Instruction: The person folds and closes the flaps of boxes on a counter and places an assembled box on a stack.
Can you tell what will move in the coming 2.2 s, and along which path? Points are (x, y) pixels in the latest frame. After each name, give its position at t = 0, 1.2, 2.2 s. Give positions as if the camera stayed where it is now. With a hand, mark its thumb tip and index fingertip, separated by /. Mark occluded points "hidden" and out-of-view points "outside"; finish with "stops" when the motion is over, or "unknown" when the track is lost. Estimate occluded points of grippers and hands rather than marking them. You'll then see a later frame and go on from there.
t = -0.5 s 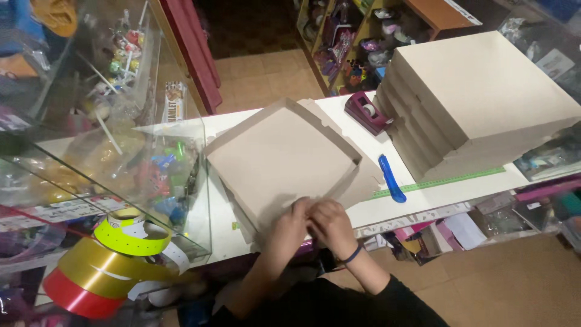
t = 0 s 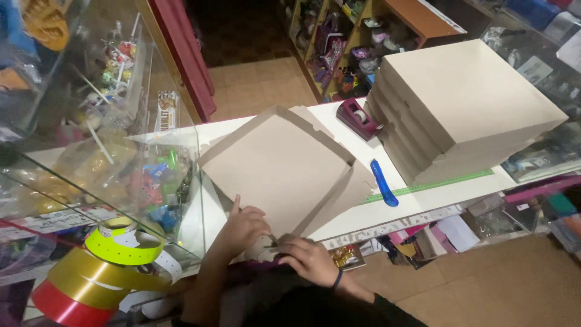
left hand: (268, 232)/(268, 236) (313, 217)/(313, 218) (313, 229)/(317, 210)
right hand: (283, 256)/(281, 246) (328, 221)/(329, 221) (320, 225)/(321, 225)

